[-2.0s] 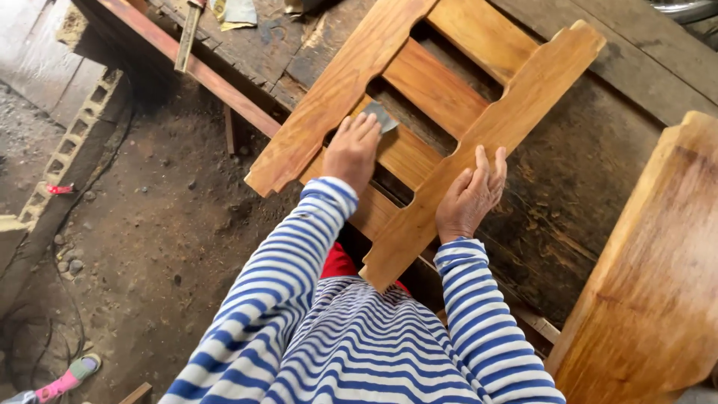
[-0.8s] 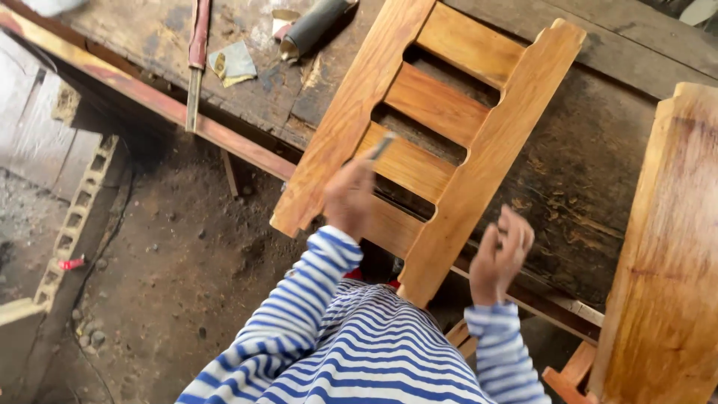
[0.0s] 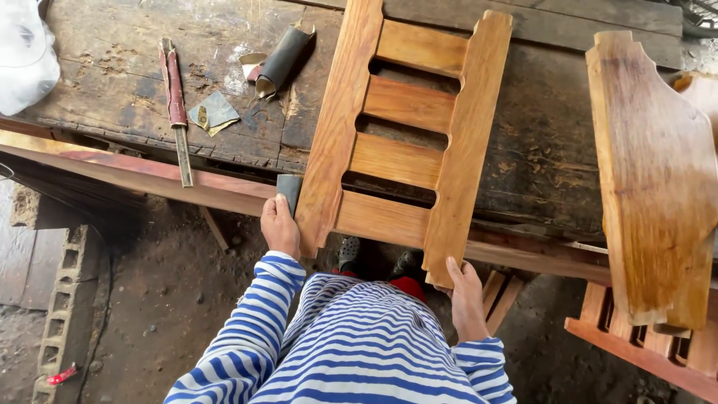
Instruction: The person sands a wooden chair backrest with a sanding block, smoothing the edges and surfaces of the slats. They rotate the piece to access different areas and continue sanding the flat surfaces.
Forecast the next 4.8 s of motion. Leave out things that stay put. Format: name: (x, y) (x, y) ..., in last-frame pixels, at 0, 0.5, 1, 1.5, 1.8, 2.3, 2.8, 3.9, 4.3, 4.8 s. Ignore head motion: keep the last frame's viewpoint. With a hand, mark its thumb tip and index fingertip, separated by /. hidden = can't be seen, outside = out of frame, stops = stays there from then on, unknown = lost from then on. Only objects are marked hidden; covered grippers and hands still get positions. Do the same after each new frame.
slatted wooden chair backrest: (404, 132) (444, 154) (448, 155) (473, 156) (484, 152) (474, 154) (433, 167) (441, 157) stops
folded gray sandpaper pad: (288, 193) (354, 247) (362, 254) (349, 163) (383, 99) (378, 94) (329, 188) (467, 162) (456, 182) (465, 159)
left hand: (278, 197)/(287, 210) (347, 245)/(350, 263) (358, 249)/(353, 265) (335, 158)/(344, 169) (366, 97)/(373, 101) (358, 100)/(360, 128) (312, 193)/(319, 195) (469, 180)/(478, 167) (457, 199)/(468, 183) (467, 178)/(476, 158)
right hand: (451, 258)/(445, 260) (536, 266)/(528, 265) (420, 272)/(406, 272) (456, 277)/(447, 303) (455, 279)/(469, 313) (451, 292)/(471, 319) (488, 271)/(504, 287) (547, 248)/(538, 255) (542, 247)/(531, 263) (542, 246)/(531, 262)

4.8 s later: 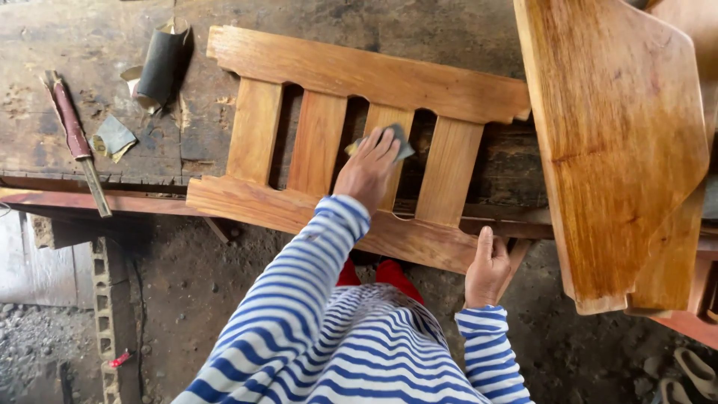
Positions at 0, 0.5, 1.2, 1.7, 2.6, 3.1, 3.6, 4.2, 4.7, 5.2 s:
folded gray sandpaper pad: (385, 144) (378, 125) (373, 170) (393, 130) (376, 189) (365, 200) (376, 137) (382, 123) (389, 114) (377, 141)
left hand: (392, 164)/(397, 140) (394, 138)/(390, 119) (387, 185)/(384, 164) (410, 146)/(404, 126) (388, 206)/(389, 189) (373, 221)/(377, 200) (387, 157)/(387, 136) (390, 148)/(394, 126) (395, 136)/(402, 114) (382, 160)/(388, 143)
right hand: (484, 231)/(475, 249) (483, 234)/(474, 248) (481, 235)/(474, 246) (484, 235)/(478, 244) (482, 233)/(475, 241) (486, 228)/(480, 237) (498, 210)/(491, 222) (507, 203)/(505, 212) (511, 209)/(510, 214) (504, 205)/(504, 211)

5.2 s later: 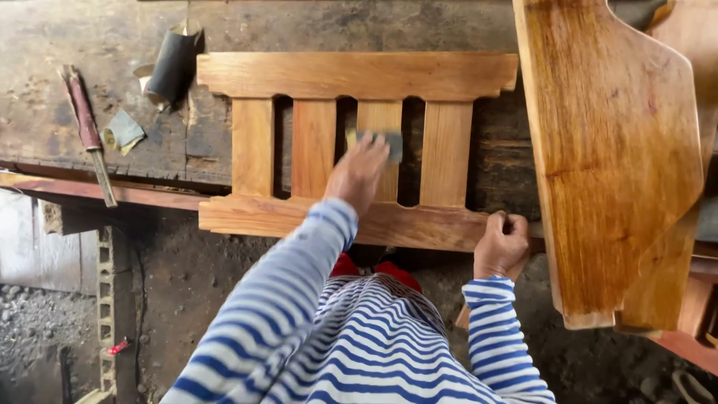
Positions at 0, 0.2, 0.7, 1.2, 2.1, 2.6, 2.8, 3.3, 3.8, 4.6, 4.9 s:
folded gray sandpaper pad: (377, 146) (382, 118) (379, 111) (375, 143) (380, 162) (391, 108) (380, 183) (389, 127) (382, 105) (358, 180) (373, 153)
left hand: (381, 164)/(388, 148) (392, 140)/(392, 118) (389, 127)/(390, 110) (377, 163)/(384, 145) (383, 181)/(394, 161) (393, 131)/(399, 109) (383, 208)/(392, 189) (390, 151)/(397, 129) (392, 119)/(391, 107) (326, 204)/(332, 183) (268, 158)/(259, 124)
right hand: (500, 216)/(499, 222) (502, 216)/(500, 223) (502, 214)/(500, 220) (499, 213)/(497, 220) (501, 211)/(499, 218) (506, 211)/(504, 215) (501, 209)/(500, 215) (503, 210)/(503, 216) (511, 198)/(519, 205) (356, 205)/(349, 181) (371, 169)/(367, 160)

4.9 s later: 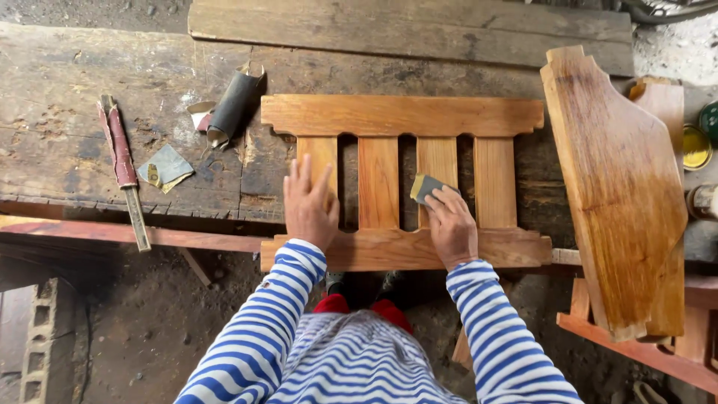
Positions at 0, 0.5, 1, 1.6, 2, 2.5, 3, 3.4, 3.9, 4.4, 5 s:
folded gray sandpaper pad: (433, 192) (438, 202) (434, 173) (434, 171) (439, 152) (430, 199) (429, 204) (442, 144) (444, 180) (427, 213) (427, 195)
left hand: (333, 197)/(332, 165) (342, 179)/(316, 149) stops
right hand: (431, 206)/(427, 198) (430, 219)/(430, 209) (431, 189)/(431, 184) (429, 188)/(430, 179) (439, 165)/(439, 160) (427, 212)/(427, 205) (426, 222)/(425, 214) (439, 156)/(439, 151) (446, 192)/(446, 185) (427, 229)/(422, 220) (432, 211)/(424, 205)

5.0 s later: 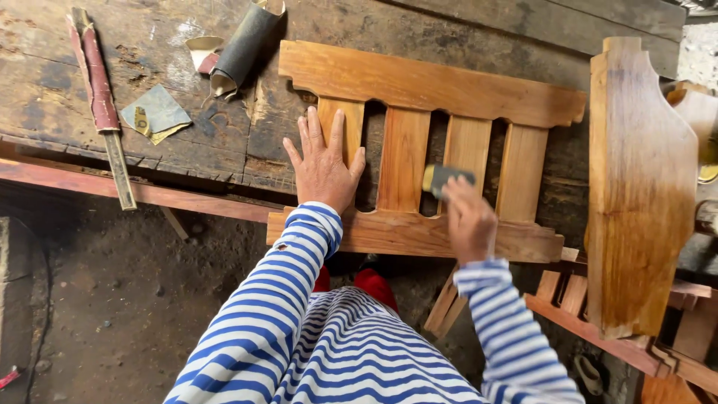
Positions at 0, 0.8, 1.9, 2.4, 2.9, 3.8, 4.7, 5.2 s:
slatted wooden chair backrest: (434, 164) (436, 162) (438, 162) (436, 161) (436, 161) (434, 161) (436, 160) (438, 145)
folded gray sandpaper pad: (449, 181) (453, 173) (463, 198) (471, 206) (472, 155) (477, 145) (467, 181) (477, 182)
left hand: (361, 153)/(339, 113) (363, 151)/(341, 111) (363, 150)/(341, 112) (360, 148)/(340, 111) (360, 149)/(339, 112) (359, 147)/(338, 111) (366, 143)/(337, 110) (371, 107)/(359, 74)
right hand: (451, 198)/(444, 192) (457, 191)/(448, 186) (466, 214)/(460, 200) (472, 218)/(467, 214) (470, 164)/(475, 169) (471, 150)/(488, 138) (462, 184)/(478, 176) (484, 174)/(483, 175)

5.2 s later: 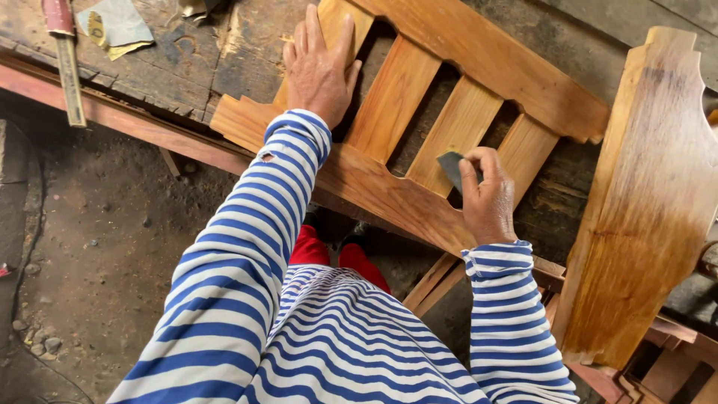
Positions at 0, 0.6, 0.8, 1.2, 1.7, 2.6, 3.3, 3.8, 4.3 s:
folded gray sandpaper pad: (454, 168) (433, 178) (438, 182) (439, 150) (429, 172) (460, 112) (455, 163) (484, 136) (491, 132)
right hand: (464, 160)/(463, 161) (423, 174)/(438, 185) (430, 180)/(443, 193) (429, 144)/(441, 155) (421, 168)/(428, 179) (451, 105)/(464, 125) (446, 159)/(449, 168) (475, 129)/(489, 145) (486, 120)/(496, 143)

